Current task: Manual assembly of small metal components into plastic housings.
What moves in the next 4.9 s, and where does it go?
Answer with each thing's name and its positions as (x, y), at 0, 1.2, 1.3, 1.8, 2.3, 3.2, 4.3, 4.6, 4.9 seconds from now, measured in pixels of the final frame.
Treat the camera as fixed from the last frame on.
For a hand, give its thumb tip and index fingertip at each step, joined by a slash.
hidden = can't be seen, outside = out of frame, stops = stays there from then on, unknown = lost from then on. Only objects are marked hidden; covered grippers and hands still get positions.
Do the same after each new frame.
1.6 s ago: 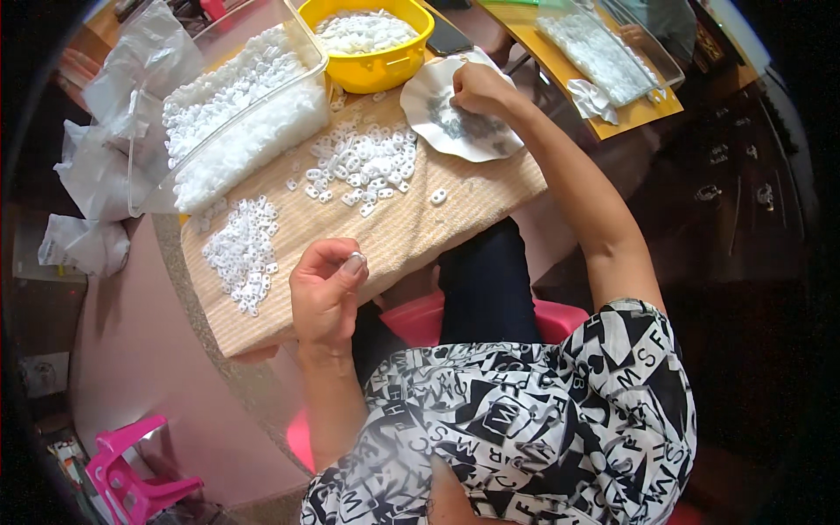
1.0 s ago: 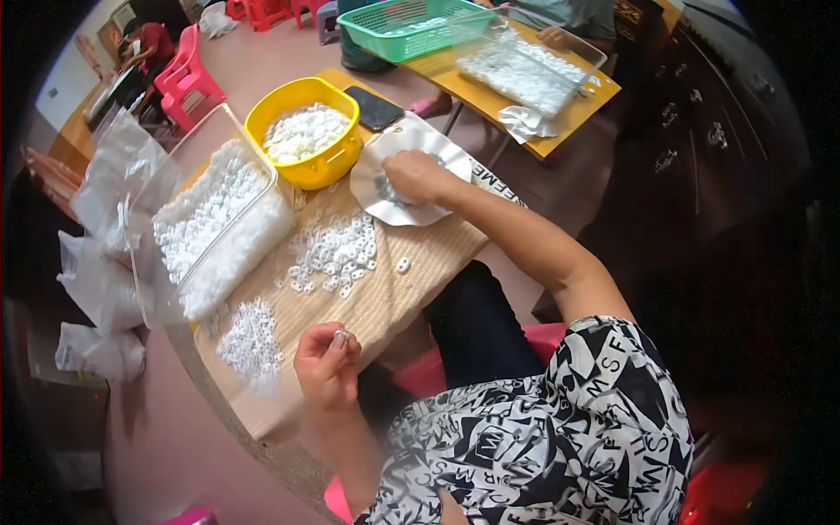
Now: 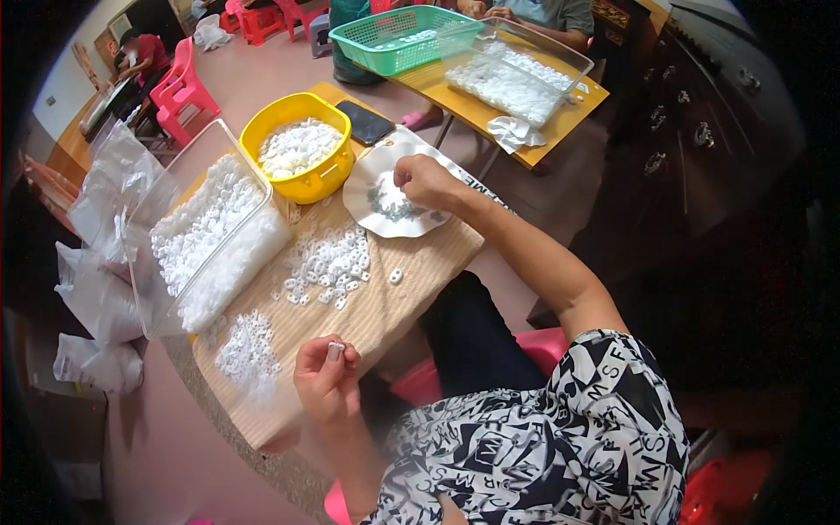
small white plastic insert: (336, 346) (338, 342) (338, 342) (338, 340) (348, 341) (359, 340) (364, 345) (365, 345) (350, 337)
tiny metal spring: hidden hidden hidden hidden (385, 201) (359, 332) (366, 343) (366, 343) hidden
left hand: (336, 350)/(327, 342) (335, 348)/(330, 339) (337, 347)/(331, 338) (338, 345)/(332, 336) (344, 344)/(340, 336) (356, 349)/(351, 333) (364, 351)/(358, 344) (365, 351)/(361, 345) (348, 340)/(343, 332)
right hand: (410, 186)/(400, 185) (405, 160)/(398, 157) (404, 158)/(395, 155) (407, 173)/(403, 171) (392, 199)/(388, 200) (364, 323)/(362, 328) (370, 337)/(371, 342) (369, 339)/(369, 341) (367, 320)/(359, 317)

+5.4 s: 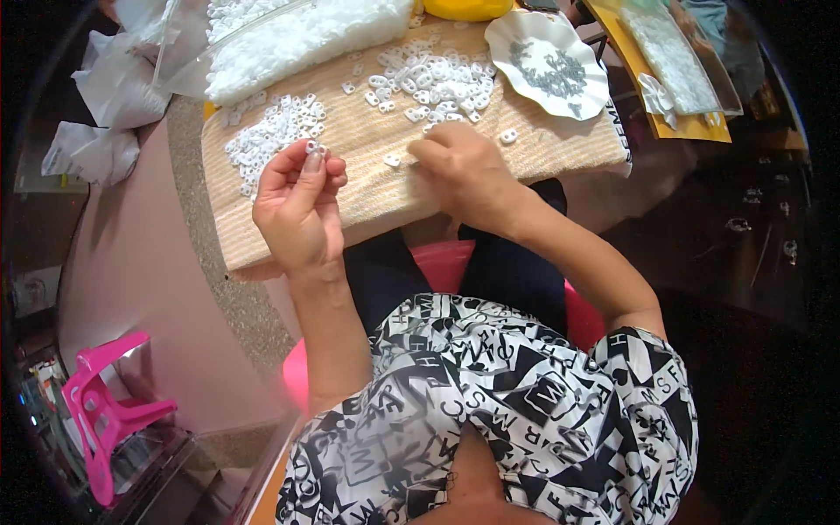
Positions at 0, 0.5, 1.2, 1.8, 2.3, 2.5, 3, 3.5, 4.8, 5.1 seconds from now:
small white plastic insert: (315, 148) (333, 150) (371, 155) (442, 181) (451, 186) (451, 187) (453, 190) (460, 208) (482, 83) hidden
white two-hole plastic housing: (391, 160) (410, 131) (441, 85) (485, 160) (485, 174) (484, 175) (471, 183) (477, 198) (490, 76) hidden
left hand: (312, 159)/(305, 145) (330, 158)/(324, 143) (366, 166)/(361, 145) (435, 190)/(432, 169) (444, 194)/(442, 174) (445, 196)/(441, 174) (450, 198)/(448, 178) (460, 207)/(457, 176) (421, 183)/(427, 157) (411, 168)/(408, 152)
right hand: (427, 168)/(422, 157) (468, 118)/(459, 107) (445, 93)/(440, 88) (491, 167)/(469, 144) (487, 184)/(472, 163) (485, 186)/(471, 161) (475, 194)/(461, 173) (485, 198)/(481, 190) (495, 86)/(488, 82) outside

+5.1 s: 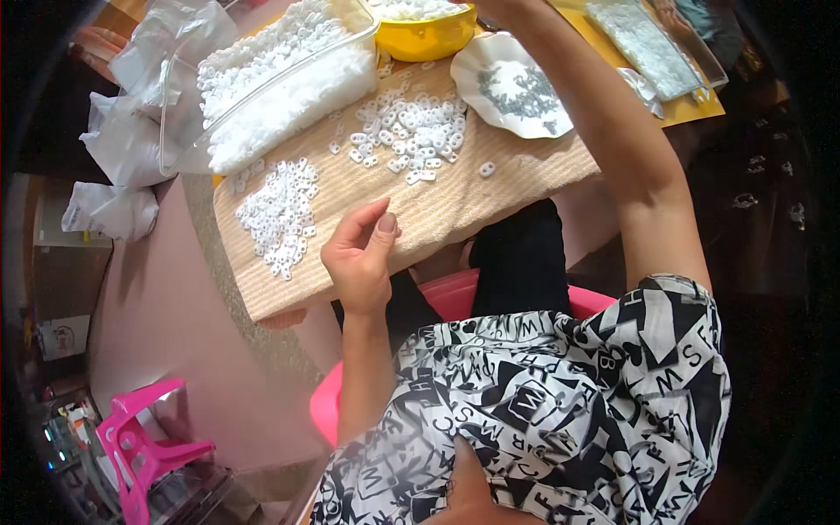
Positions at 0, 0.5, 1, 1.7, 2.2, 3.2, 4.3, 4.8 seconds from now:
small white plastic insert: hidden hidden hidden (376, 206) (403, 212) (425, 232) (411, 220) (389, 216)
tiny metal spring: hidden hidden hidden hidden (445, 158) (428, 226) hidden hidden
left hand: (390, 220)/(386, 205) (354, 179)/(355, 168) (360, 175)/(361, 171) (376, 206)/(370, 196) (394, 221)/(396, 198) (415, 236)/(414, 219) (404, 225)/(402, 212) (384, 222)/(382, 211)
right hand: outside (523, 93)/(513, 84) (529, 81)/(520, 78) (495, 75)/(492, 68) (455, 154)/(445, 156) (434, 220)/(432, 221) (436, 205)/(425, 197) (434, 142)/(432, 133)

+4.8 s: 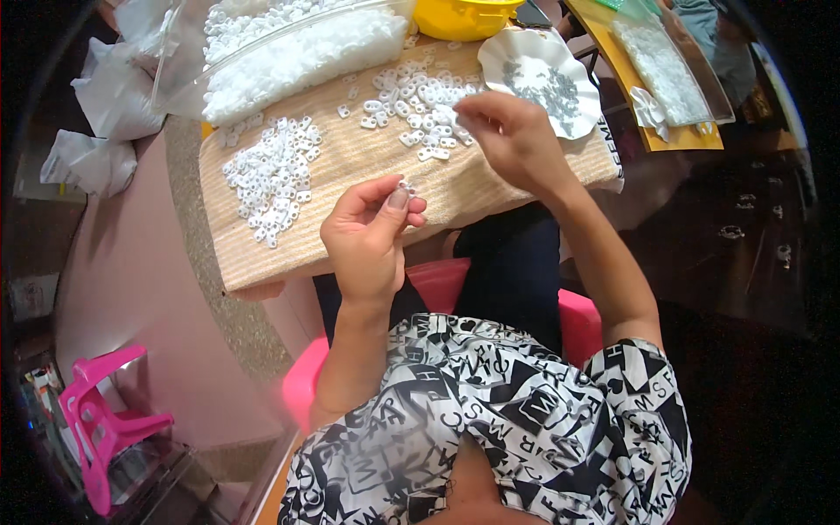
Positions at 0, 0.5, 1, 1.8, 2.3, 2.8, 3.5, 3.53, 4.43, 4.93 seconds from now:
small white plastic insert: (406, 186) (392, 182) (435, 201) (455, 212) (449, 211) (455, 217) (460, 221) stops
white two-hole plastic housing: hidden (435, 93) (466, 185) (469, 203) (479, 195) (479, 201) (473, 207) (474, 207) (475, 214) (482, 203)
left hand: (399, 192)/(398, 179) (384, 188)/(384, 173) (423, 205)/(427, 187) (442, 214)/(448, 196) (437, 215)/(443, 197) (447, 220)/(448, 200) (449, 224)/(450, 205) (449, 224)/(450, 205) (454, 227)/(454, 207) (450, 222)/(453, 200)
right hand: (466, 118)/(464, 108) (443, 89)/(435, 81) (484, 187)/(460, 176) (477, 205)/(465, 191) (489, 202)/(474, 184) (489, 211)/(477, 188) (487, 216)/(475, 193) (487, 217)/(475, 193) (488, 224)/(473, 202) (494, 216)/(486, 183)

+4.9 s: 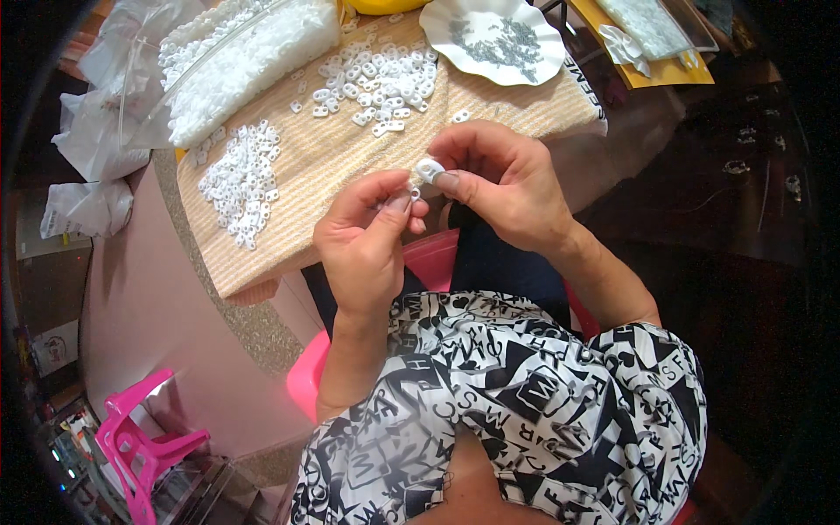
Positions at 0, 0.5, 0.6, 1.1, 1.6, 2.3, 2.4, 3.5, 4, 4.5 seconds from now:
small white plastic insert: (413, 192) (405, 176) (386, 174) (418, 175) (420, 177) (421, 176) (421, 177) hidden hidden (405, 167)
white two-hole plastic housing: (429, 169) (424, 166) (423, 165) (418, 162) (417, 166) (420, 163) (421, 164) hidden (421, 141) (412, 155)
left hand: (402, 194)/(401, 172) (403, 180)/(401, 161) (387, 176)/(385, 159) (413, 182)/(412, 168) (413, 182)/(415, 170) (415, 182)/(413, 175) (417, 182)/(410, 172) (393, 169)/(394, 160) (401, 171)/(400, 163) (405, 170)/(400, 164)
right hand: (444, 180)/(430, 148) (449, 151)/(431, 139) (442, 153)/(435, 145) (434, 161)/(428, 155) (431, 168)/(426, 160) (431, 169)/(427, 157) (433, 166)/(424, 152) (447, 142)/(418, 134) (426, 149)/(416, 128) (421, 158)/(407, 141)

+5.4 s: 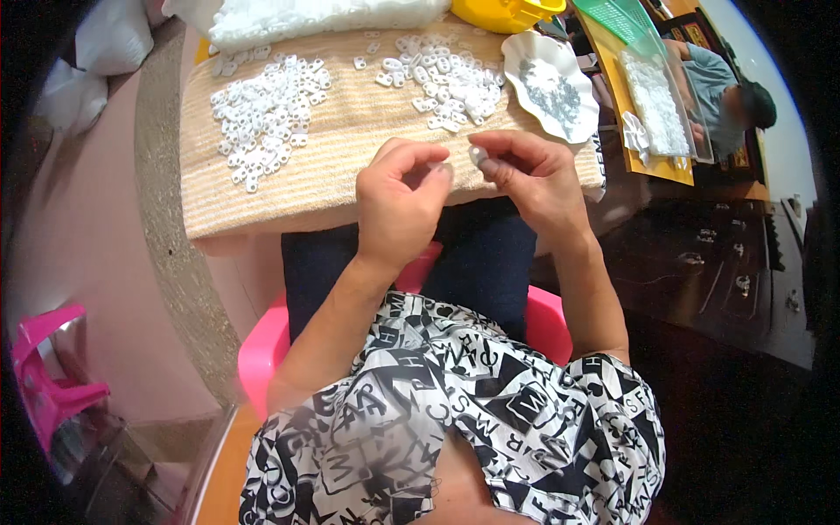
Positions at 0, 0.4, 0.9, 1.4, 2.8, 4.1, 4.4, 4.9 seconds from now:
small white plastic insert: (427, 156) (412, 152) (388, 139) (397, 153) (458, 178) (468, 202) (465, 187) (463, 188)
white two-hole plastic housing: (478, 155) (497, 51) hidden hidden hidden hidden hidden hidden
tiny metal spring: hidden hidden hidden hidden (497, 162) (467, 198) (476, 181) (468, 185)
left hand: (440, 170)/(442, 160) (415, 158)/(409, 133) (388, 146)/(389, 128) (393, 156)/(393, 138) (450, 183)/(453, 159) (462, 203)/(466, 198) (458, 190)/(458, 178) (456, 188)/(456, 175)
right hand: (484, 157)/(476, 137) (504, 53)/(498, 42) (484, 63)/(477, 57) (543, 75)/(542, 68) (510, 156)/(505, 134) (476, 196)/(482, 180) (494, 170)/(484, 156) (475, 186)/(472, 186)

